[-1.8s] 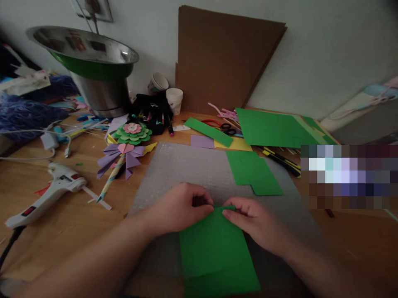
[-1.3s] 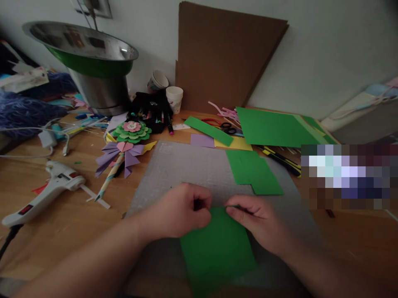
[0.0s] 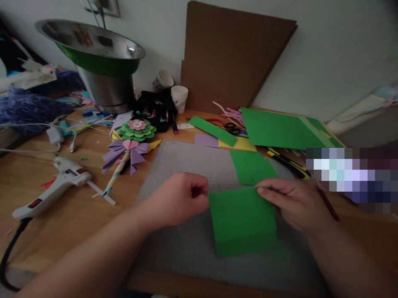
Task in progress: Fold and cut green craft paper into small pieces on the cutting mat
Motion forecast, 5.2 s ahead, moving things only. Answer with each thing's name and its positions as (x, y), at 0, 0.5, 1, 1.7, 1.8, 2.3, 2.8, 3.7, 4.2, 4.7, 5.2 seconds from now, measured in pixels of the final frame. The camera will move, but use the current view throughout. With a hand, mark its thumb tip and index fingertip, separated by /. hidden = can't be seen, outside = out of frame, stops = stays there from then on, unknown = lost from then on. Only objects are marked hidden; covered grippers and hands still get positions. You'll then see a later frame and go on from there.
large green paper piece: (243, 220) (242, 216) (231, 202) (231, 210) (233, 212) (235, 211) (238, 211) (247, 169) (310, 160) (264, 165) (243, 167)
small green paper rectangle: hidden hidden hidden hidden hidden hidden hidden (194, 163) (184, 155) (190, 160) (192, 161)
small green paper rectangle: (264, 168) (264, 168) (264, 168) (264, 168) (264, 168) (264, 168) (264, 168) (264, 168) (264, 168) (267, 173) (269, 178)
left hand: (198, 198)/(196, 202) (221, 230)/(234, 191) (187, 173)/(190, 156) (205, 190)/(215, 178) (203, 191)/(216, 178) (203, 191)/(214, 177) (205, 189)/(207, 171) (183, 153)/(178, 169) (177, 147)/(175, 159) (182, 150)/(180, 164) (184, 152)/(177, 168)
right hand: (260, 189)/(255, 192) (247, 181)/(238, 188) (249, 189)/(239, 180) (245, 187)/(242, 185) (245, 188)/(243, 189) (249, 191)/(248, 189) (252, 192)/(251, 185) (265, 173)/(253, 174) (320, 155)/(308, 158) (270, 165)/(262, 165) (260, 178)/(267, 160)

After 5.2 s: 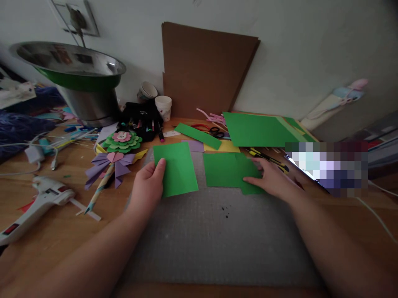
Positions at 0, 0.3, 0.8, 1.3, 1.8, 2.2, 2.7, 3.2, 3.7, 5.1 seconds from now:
small green paper rectangle: (176, 169) (177, 170) (185, 178) (187, 179) (183, 198) (182, 203) (197, 195) (199, 192) (205, 178) (204, 172)
small green paper rectangle: (251, 178) (252, 178) (251, 176) (277, 172) (201, 195) (200, 194) (198, 195) (199, 192) (205, 178) (203, 172)
left hand: (167, 161)/(162, 177) (169, 162)/(165, 177) (181, 169)/(181, 178) (183, 171)/(186, 178) (196, 183)/(204, 186) (197, 186)/(202, 189) (195, 181)/(195, 194) (192, 181)/(185, 187) (182, 169)/(181, 175) (192, 180)/(194, 187)
right hand: (245, 178)/(250, 161) (244, 177)/(248, 158) (246, 175)/(251, 163) (283, 150)/(285, 146) (213, 175)/(218, 172) (216, 173)/(222, 170) (214, 177)/(223, 188) (216, 176)/(223, 187) (230, 180)/(223, 176) (211, 183)/(211, 185)

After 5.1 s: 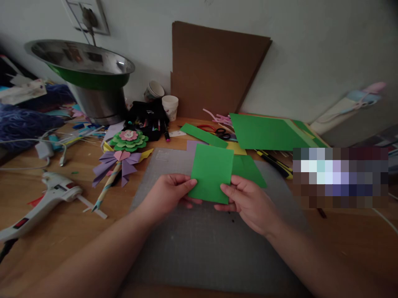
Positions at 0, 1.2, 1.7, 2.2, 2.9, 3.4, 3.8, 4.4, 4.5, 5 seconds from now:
large green paper piece: (246, 169) (246, 169) (246, 169) (231, 172) (239, 168) (245, 172) (242, 172) (233, 170) (233, 163) (221, 163)
small green paper rectangle: (211, 174) (211, 173) (208, 175) (169, 156) (174, 164) (171, 165) (172, 158) stops
small green paper rectangle: (211, 174) (211, 173) (208, 175) (169, 156) (174, 164) (171, 165) (172, 158) stops
green paper square: hidden hidden hidden (258, 184) (258, 184) (258, 184) (241, 174) (232, 172) (232, 163) (220, 163)
left hand: (200, 181)/(201, 188) (199, 184)/(201, 190) (197, 179)/(195, 188) (161, 162)/(159, 168) (163, 166)/(161, 164) (159, 166)/(153, 155) (185, 179)/(186, 173) (211, 173)/(207, 178) (209, 165)/(204, 181) (200, 167)/(197, 179)
right hand: (219, 185)/(218, 187) (219, 184)/(214, 181) (217, 186)/(212, 183) (243, 161)/(247, 157) (251, 156)/(252, 147) (251, 157)/(247, 151) (237, 165)/(246, 154) (252, 156)/(253, 145) (251, 157)/(248, 155) (233, 168)/(228, 169)

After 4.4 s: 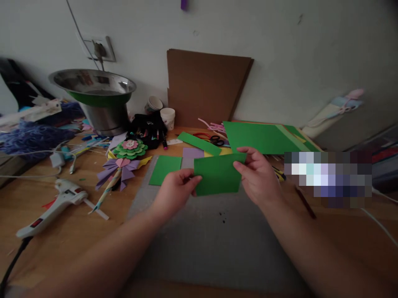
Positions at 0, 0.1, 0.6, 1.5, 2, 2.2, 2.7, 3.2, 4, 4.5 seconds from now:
large green paper piece: (218, 174) (216, 168) (209, 168) (201, 183) (200, 180) (200, 181) (208, 174) (212, 176) (209, 192) (209, 192)
green paper square: (218, 175) (216, 168) (209, 168) (201, 184) (200, 181) (200, 181) (208, 174) (212, 177) (209, 192) (209, 192)
left hand: (200, 177)/(197, 182) (198, 169)/(194, 184) (192, 172)/(190, 183) (182, 163)/(186, 157) (181, 161)/(185, 158) (182, 162)/(184, 161) (187, 168)/(186, 172) (203, 192)/(203, 174) (195, 190)/(200, 181) (194, 190)/(200, 181)
right hand: (236, 161)/(237, 151) (235, 161)/(233, 160) (223, 172)/(219, 174) (214, 182)/(210, 184) (212, 183)/(208, 182) (212, 182)/(208, 183) (219, 176)/(216, 179) (221, 176)/(219, 180) (226, 163)/(226, 158) (227, 164)/(223, 159)

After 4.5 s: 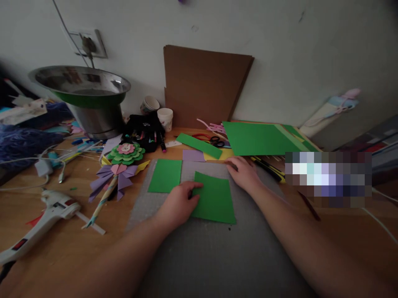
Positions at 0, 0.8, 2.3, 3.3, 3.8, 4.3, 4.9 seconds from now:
long green paper strip: (199, 146) (199, 146) (196, 124) (217, 145) (190, 155) (189, 154) (183, 156)
yellow paper strip: (224, 154) (218, 154) (206, 149) (203, 148) (186, 144) (185, 143) (176, 145)
purple paper rectangle: (193, 156) (193, 156) (193, 156) (193, 156) hidden hidden (180, 163)
right hand: (229, 166)/(224, 161) (212, 167)/(207, 158) (200, 139)/(201, 131) (215, 139)/(215, 142) (192, 153)/(194, 152) (192, 155)/(193, 152) (187, 158)/(188, 153)

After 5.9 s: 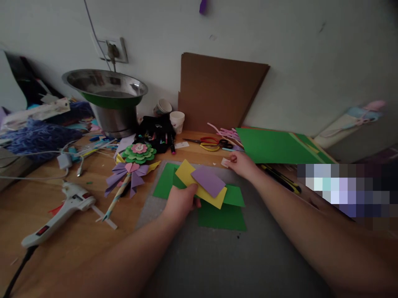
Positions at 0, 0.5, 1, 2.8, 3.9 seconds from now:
long green paper strip: (230, 196) (234, 200) (238, 205) (246, 248) (246, 241)
yellow paper strip: (193, 180) (195, 181) (198, 183) (227, 187) (222, 186)
purple paper rectangle: (208, 181) (212, 183) (215, 185) (232, 217) (230, 220)
small white square: (225, 162) (225, 163) (228, 162) (235, 204) (229, 204)
paper flower wand with purple bow: (131, 167) (131, 167) (131, 167) (133, 147) hidden
left hand: (198, 186)/(199, 190) (201, 187)/(203, 189) (204, 187)/(206, 190) (137, 178)/(138, 193) unknown
right hand: (225, 159)/(227, 156) (222, 161)/(223, 159) (226, 161)/(224, 157) (232, 205)/(230, 196) (230, 210)/(224, 197)

